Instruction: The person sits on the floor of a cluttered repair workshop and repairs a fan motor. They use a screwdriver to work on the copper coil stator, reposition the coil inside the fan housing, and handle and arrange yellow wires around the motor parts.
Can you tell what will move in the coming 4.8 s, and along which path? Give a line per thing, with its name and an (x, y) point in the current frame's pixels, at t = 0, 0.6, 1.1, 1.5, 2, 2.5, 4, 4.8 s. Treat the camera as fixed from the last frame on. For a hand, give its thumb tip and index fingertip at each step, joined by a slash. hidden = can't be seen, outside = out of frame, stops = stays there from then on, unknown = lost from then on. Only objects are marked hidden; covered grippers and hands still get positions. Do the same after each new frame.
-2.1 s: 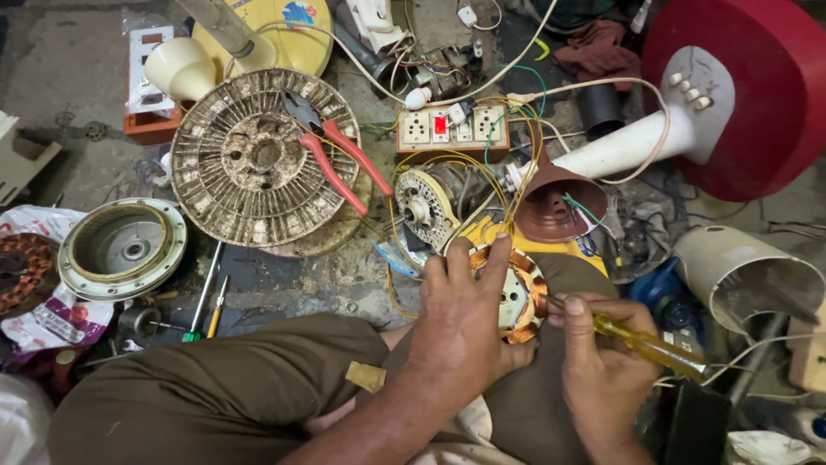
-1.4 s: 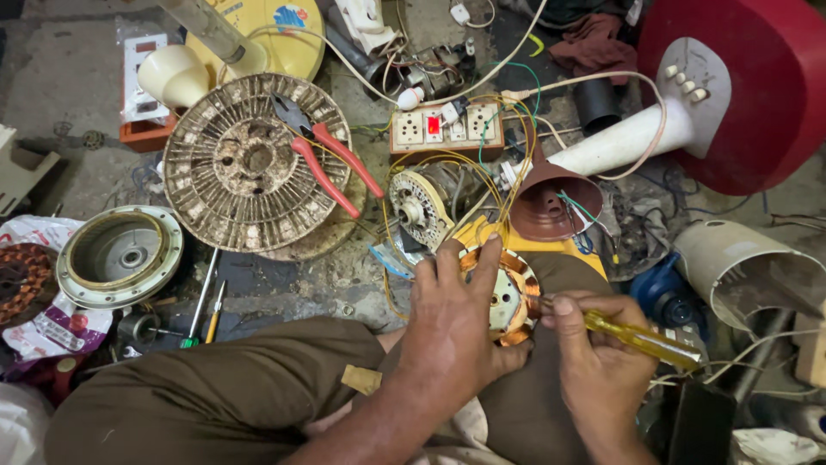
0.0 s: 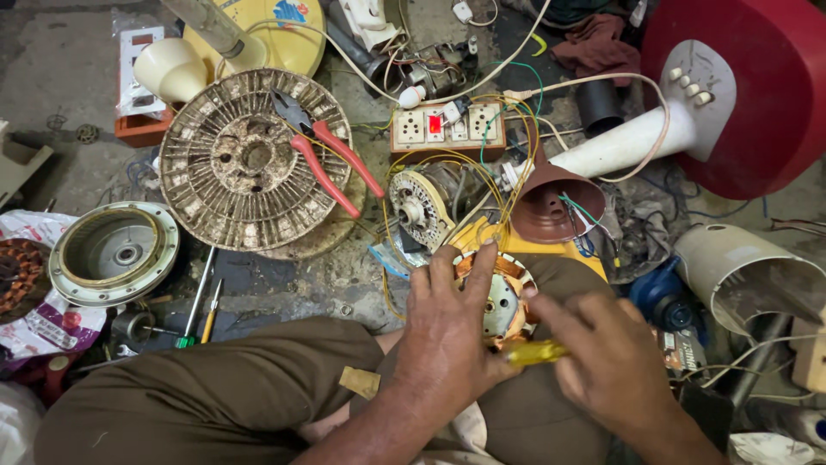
copper coil fan motor stator: (490, 302) (519, 355) (543, 354) (548, 359) (588, 320) (583, 305) (536, 301) (304, 238)
yellow-handled screwdriver: (532, 353) (717, 333) (758, 349) (778, 354) (690, 261) (736, 230) (384, 104) hidden
red-handled pliers: (320, 147) (320, 147) (320, 147) (320, 147) (320, 147) (320, 147) (336, 113) hidden
left hand: (510, 365)/(483, 245) (552, 444)/(516, 274) (585, 451)/(545, 262) (586, 452)/(546, 268) (642, 442)/(595, 187) (648, 454)/(582, 164) (535, 316)/(527, 212) (445, 376)/(224, 65)
right hand: (563, 353)/(537, 296) (652, 330)/(646, 321) (679, 341)/(671, 324) (713, 335)/(699, 313) (647, 324)/(672, 250) (701, 266)/(694, 233) (362, 137)/(399, 136) outside

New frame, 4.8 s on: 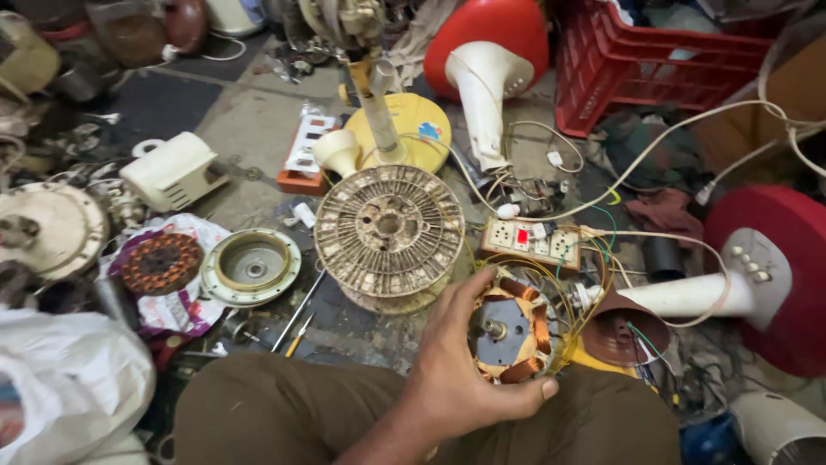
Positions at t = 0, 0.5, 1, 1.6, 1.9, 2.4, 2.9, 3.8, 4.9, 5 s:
copper coil fan motor stator: (503, 332) (507, 341) (511, 343) (486, 370) (485, 371) (481, 378) (477, 410) (477, 409) (474, 400) (475, 400)
yellow-handled screwdriver: hidden hidden hidden (657, 365) (650, 383) (674, 379) (595, 421) (578, 387) (568, 334) (566, 332)
left hand: (544, 386)/(486, 270) (544, 406)/(483, 274) (544, 413)/(489, 264) (503, 451)/(481, 289) (502, 450)/(480, 292) (500, 457)/(473, 294) outside/(486, 326) outside/(484, 325) outside/(485, 324) outside/(486, 325)

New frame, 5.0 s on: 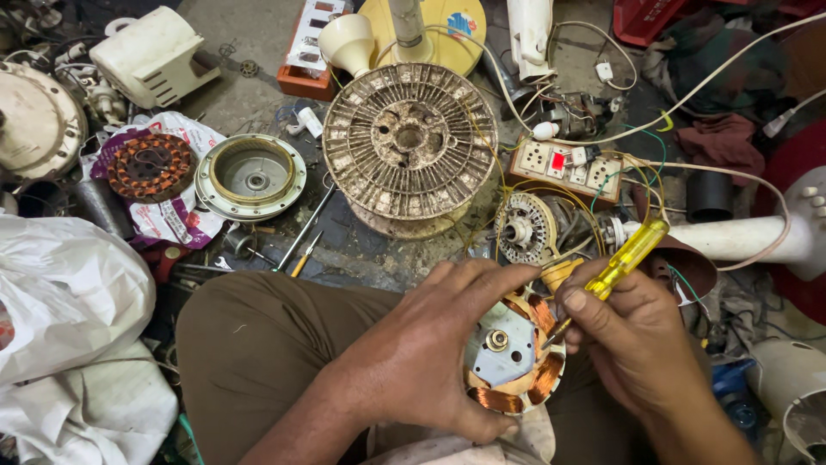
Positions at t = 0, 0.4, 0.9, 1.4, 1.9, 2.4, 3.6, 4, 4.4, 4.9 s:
copper coil fan motor stator: (506, 346) (504, 347) (504, 346) (503, 347) (509, 338) (512, 325) (495, 326) (493, 340) (486, 329) (478, 300)
yellow-handled screwdriver: (609, 276) (601, 274) (599, 269) (597, 272) (664, 416) (605, 344) (615, 282) (562, 288) (650, 222) (633, 323)
left hand: (501, 428)/(527, 263) (500, 426)/(528, 265) (499, 427)/(526, 264) (502, 432)/(522, 263) (518, 416)/(512, 253) (532, 380)/(534, 267) (520, 396)/(470, 248) (505, 413)/(477, 258) (503, 401)/(471, 250) (509, 361)/(460, 231)
right hand: (579, 296)/(573, 288) (570, 297)/(565, 288) (568, 294)/(562, 287) (570, 293)/(567, 286) (602, 375)/(635, 372) (548, 346)/(580, 317) (582, 313)/(572, 293) (549, 326)/(530, 299) (618, 260)/(594, 269) (576, 317)/(589, 298)

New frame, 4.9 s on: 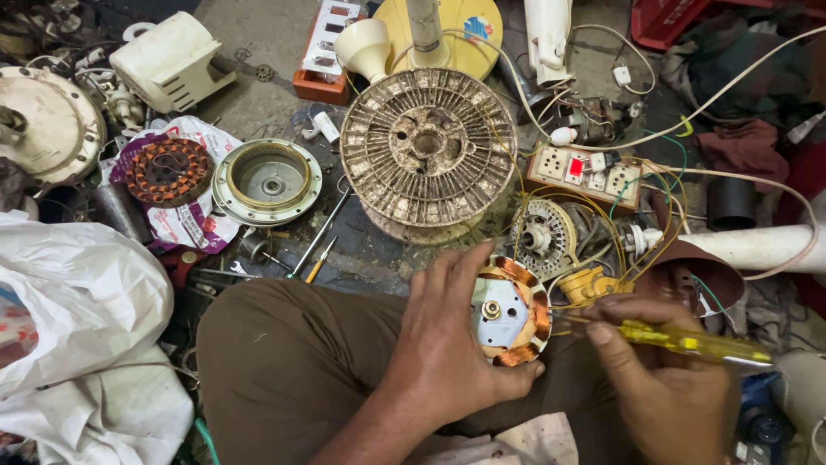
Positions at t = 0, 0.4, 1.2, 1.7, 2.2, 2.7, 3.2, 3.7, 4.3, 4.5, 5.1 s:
yellow-handled screwdriver: (658, 337) (624, 334) (629, 360) (599, 374) (578, 371) (580, 365) (582, 372) (578, 374) (590, 370) (586, 371) (589, 365)
left hand: (531, 374)/(481, 241) (531, 375)/(483, 243) (528, 369)/(481, 247) (527, 368)/(474, 252) (524, 368)/(470, 258) (520, 368)/(470, 258) (522, 364)/(469, 258) (525, 361)/(470, 259) (526, 367)/(468, 266) stops
right hand: (599, 329)/(613, 310) (574, 329)/(580, 321) (577, 331)/(591, 329) (555, 343)/(577, 336) (552, 337)/(572, 336) (552, 339)/(569, 337) (555, 345)/(572, 343) (557, 345)/(573, 346) (567, 350)/(582, 348) stops

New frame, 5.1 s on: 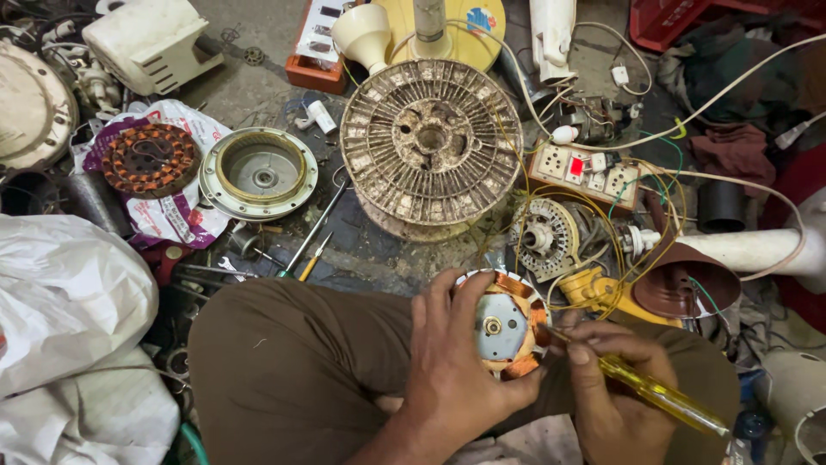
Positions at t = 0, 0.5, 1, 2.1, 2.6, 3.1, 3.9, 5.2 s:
copper coil fan motor stator: (499, 325) (488, 303) (427, 151) (428, 166) stops
yellow-handled screwdriver: (635, 381) (675, 372) (561, 278) (474, 299) (467, 281) (464, 296) stops
long yellow wires: (613, 238) (613, 238) (613, 238) (613, 238) (613, 238) (613, 238) (613, 238) (536, 279)
left hand: (533, 370)/(483, 273) (525, 344)/(460, 250) (460, 181)/(400, 120) (443, 213)/(390, 112) (320, 190)/(295, 161) (368, 279)/(356, 270) (372, 284)/(362, 276) (503, 269)/(501, 271)
right hand: (576, 349)/(594, 346) (604, 342)/(616, 336) (518, 291)/(519, 280) (462, 324)/(462, 298) (478, 323)/(461, 288) (470, 328)/(457, 304) (494, 266)/(501, 236) (559, 258)/(541, 252)

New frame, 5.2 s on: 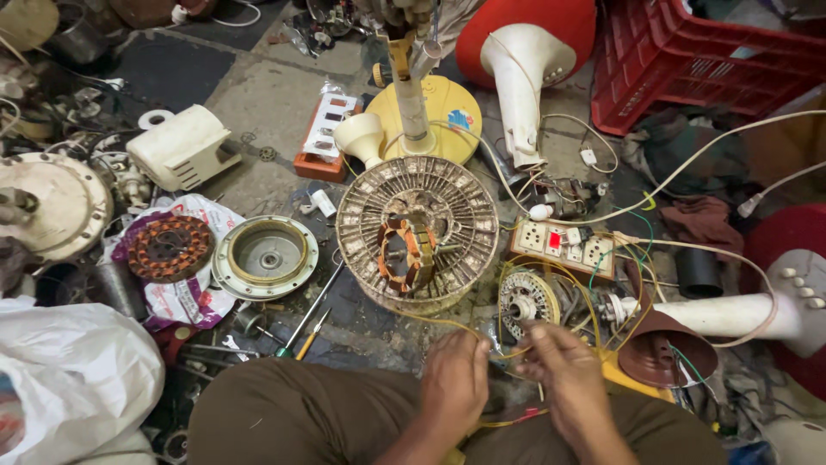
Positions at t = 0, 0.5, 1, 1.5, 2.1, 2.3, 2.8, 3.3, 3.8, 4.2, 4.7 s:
long yellow wires: (516, 354) (493, 345) (408, 392) (368, 383) (379, 364) (383, 364) (420, 344) (474, 333) (470, 329) stops
small electrical plug: (576, 235) (576, 235) (576, 235) (595, 224) (613, 252) (610, 251) (601, 246) stops
left hand: (483, 345)/(482, 347) (481, 379)/(481, 365) (306, 330)/(318, 314) (208, 372)/(218, 360) (237, 365)/(238, 345) (243, 360)/(242, 349) (409, 380)/(403, 378) (362, 290)/(362, 277) (367, 283)/(363, 276) stops
right hand: (540, 332)/(524, 325) (509, 346)/(489, 346) (509, 325)/(505, 310) (602, 238)/(611, 229) (627, 263)/(623, 254) (623, 275)/(618, 267) (461, 355)/(436, 345) (559, 286)/(547, 282) (541, 284)/(533, 282) (529, 283)/(520, 279) (504, 306)/(495, 295)

